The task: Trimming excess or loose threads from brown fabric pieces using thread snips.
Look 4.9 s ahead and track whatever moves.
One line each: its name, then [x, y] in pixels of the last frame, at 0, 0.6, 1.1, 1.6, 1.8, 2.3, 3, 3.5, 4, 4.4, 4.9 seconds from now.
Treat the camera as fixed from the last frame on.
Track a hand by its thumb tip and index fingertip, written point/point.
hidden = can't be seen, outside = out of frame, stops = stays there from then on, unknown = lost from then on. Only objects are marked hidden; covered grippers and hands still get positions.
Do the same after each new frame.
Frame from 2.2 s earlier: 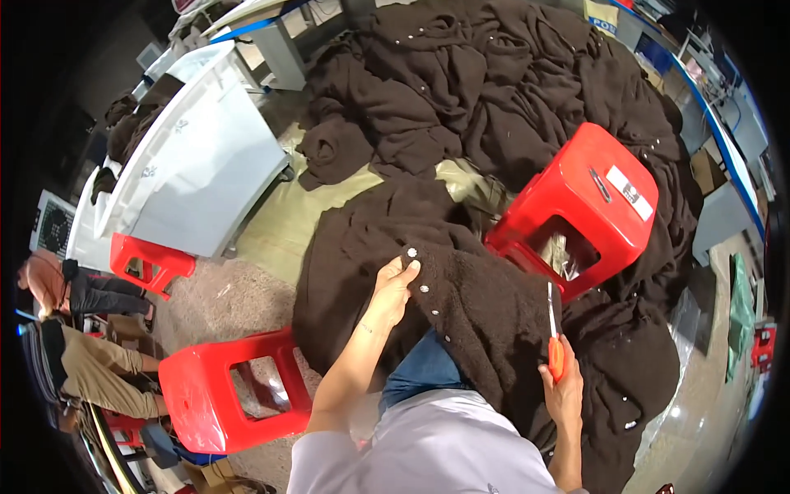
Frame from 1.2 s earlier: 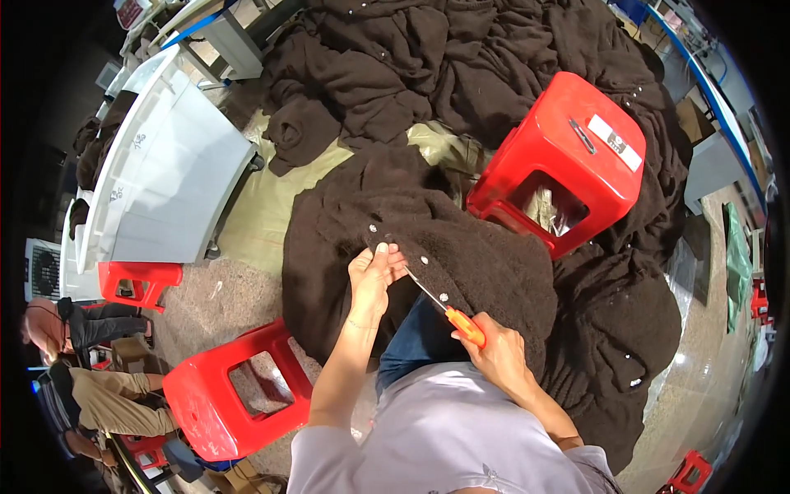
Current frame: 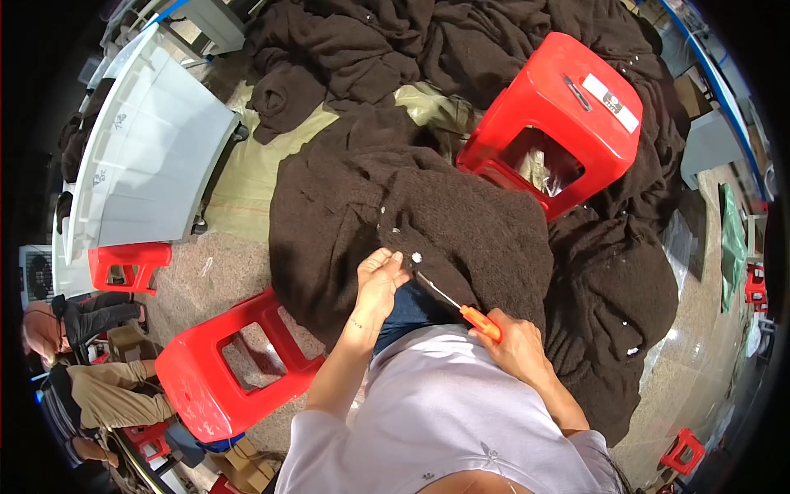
orange air blow gun with metal nozzle: [476, 320] [521, 289] [525, 286] [574, 275] [555, 274] [577, 296] [519, 360] [437, 321] [464, 282] [460, 263] [461, 267]
brown knit cardigan: [467, 241] [449, 241] [418, 217] [251, 102] [294, 189] [329, 200] stops
brown knit cardigan: [617, 311] [617, 311] [617, 311] [617, 311] [617, 311] [617, 311] [655, 345] [531, 238] [485, 224] stops
left hand: [398, 254]/[398, 256] [364, 213]/[375, 230] [378, 134]/[377, 138] unknown
right hand: [475, 333]/[490, 325] [509, 298]/[517, 298] [519, 293]/[527, 295] [558, 282]/[564, 261] [547, 286]/[566, 273] [580, 311]/[592, 302] [523, 371]/[531, 353] [441, 347]/[446, 309] [454, 294]/[473, 287] [451, 276]/[469, 270] [452, 280]/[470, 274]

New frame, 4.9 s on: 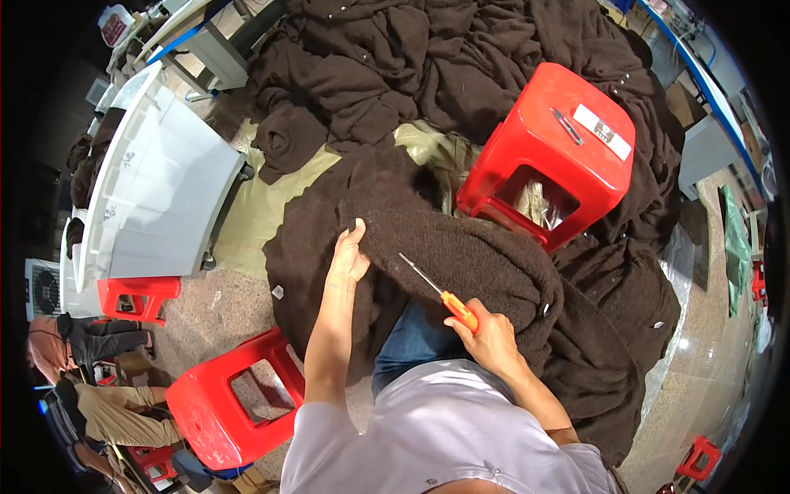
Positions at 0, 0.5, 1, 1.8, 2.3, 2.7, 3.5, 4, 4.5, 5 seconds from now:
orange air blow gun with metal nozzle: [457, 310] [483, 332] [483, 334] [506, 353] [605, 339] [556, 333] [486, 369] [481, 349] [498, 369] [535, 363]
brown knit cardigan: [475, 266] [483, 273] [485, 272] [491, 281] [417, 321] [449, 277] [454, 275] [462, 267] [464, 274] [473, 281]
left hand: [361, 216]/[373, 214] [403, 273]/[404, 269] [414, 270]/[417, 261] [444, 307]/[442, 297] [190, 306]/[202, 251] [299, 230]/[304, 234] [399, 296]/[397, 286] [427, 300]/[426, 293] [419, 284]/[421, 286] [479, 298]/[469, 312]
right hand: [448, 324]/[466, 317] [474, 345]/[490, 338] [479, 344]/[496, 340] [498, 364]/[514, 359] [590, 345]/[597, 333] [533, 345]/[557, 330] [477, 378]/[490, 363] [469, 360]/[486, 353] [491, 379]/[505, 372] [525, 370]/[536, 366]

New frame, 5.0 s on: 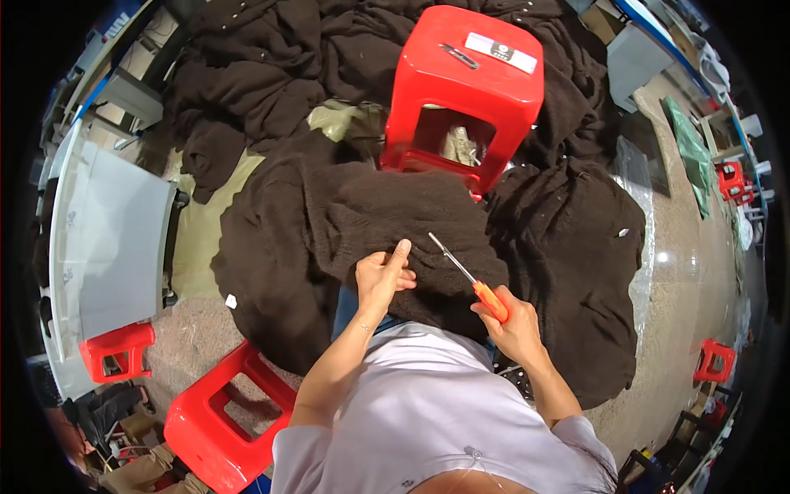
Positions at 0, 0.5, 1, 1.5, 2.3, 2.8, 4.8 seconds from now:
orange air blow gun with metal nozzle: [488, 299] [488, 318] [477, 314] [512, 314] [513, 296] [504, 295] [550, 258]
brown knit cardigan: [407, 235] [404, 235] [405, 237] [408, 240] [410, 236] [410, 236] [330, 103]
left hand: [406, 246]/[405, 264] [412, 255]/[409, 264] [408, 257]/[408, 259] [439, 257]/[439, 253] [418, 188]/[443, 223] [427, 197]/[441, 220] unknown
right hand: [478, 309]/[490, 302] [480, 326]/[497, 322] [474, 323]/[492, 319] [504, 322]/[518, 324] [504, 304]/[519, 304] [498, 303]/[513, 302] [540, 269]/[543, 246]

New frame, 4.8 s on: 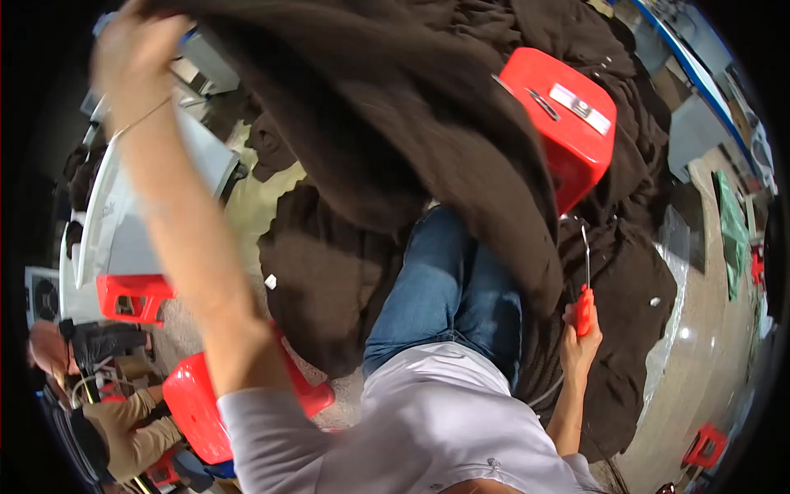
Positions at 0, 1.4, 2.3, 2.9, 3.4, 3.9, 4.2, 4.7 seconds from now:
orange air blow gun with metal nozzle: [584, 309] [533, 343] [448, 327] [443, 297] [430, 295] [439, 305] [437, 313] [447, 311]
brown knit cardigan: [407, 123] [316, 245] stops
brown knit cardigan: [620, 327] [636, 329] [441, 266] [453, 260] [455, 255] [450, 256] [444, 256] [442, 256]
left hand: [166, 21]/[161, 3] [545, 272]/[555, 300] [350, 234]/[353, 228] [368, 253]/[371, 244] [356, 252]/[359, 250] [359, 265]/[361, 256] [354, 271]/[355, 262] [343, 272]/[357, 275]
right hand: [573, 317]/[579, 297] [524, 356]/[537, 339] [443, 345]/[449, 326] [439, 311]/[454, 298] [427, 307]/[446, 300] [434, 312]/[451, 304] [432, 324]/[449, 317] [440, 320]/[456, 314]

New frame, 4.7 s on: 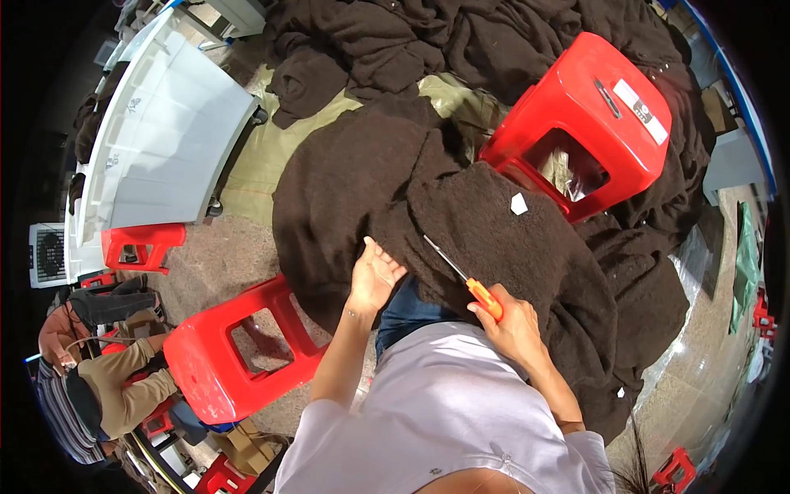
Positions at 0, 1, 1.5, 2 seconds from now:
orange air blow gun with metal nozzle: [483, 298] [514, 319] [657, 321] [542, 331]
brown knit cardigan: [500, 247] [498, 256] [384, 210] [458, 239]
left hand: [373, 235]/[389, 240] [437, 290]/[434, 277] [89, 169]/[85, 156] [390, 278]/[398, 278]
right hand: [474, 307]/[490, 302] [506, 333]/[519, 324] [644, 313]/[646, 303] [520, 352]/[552, 325]

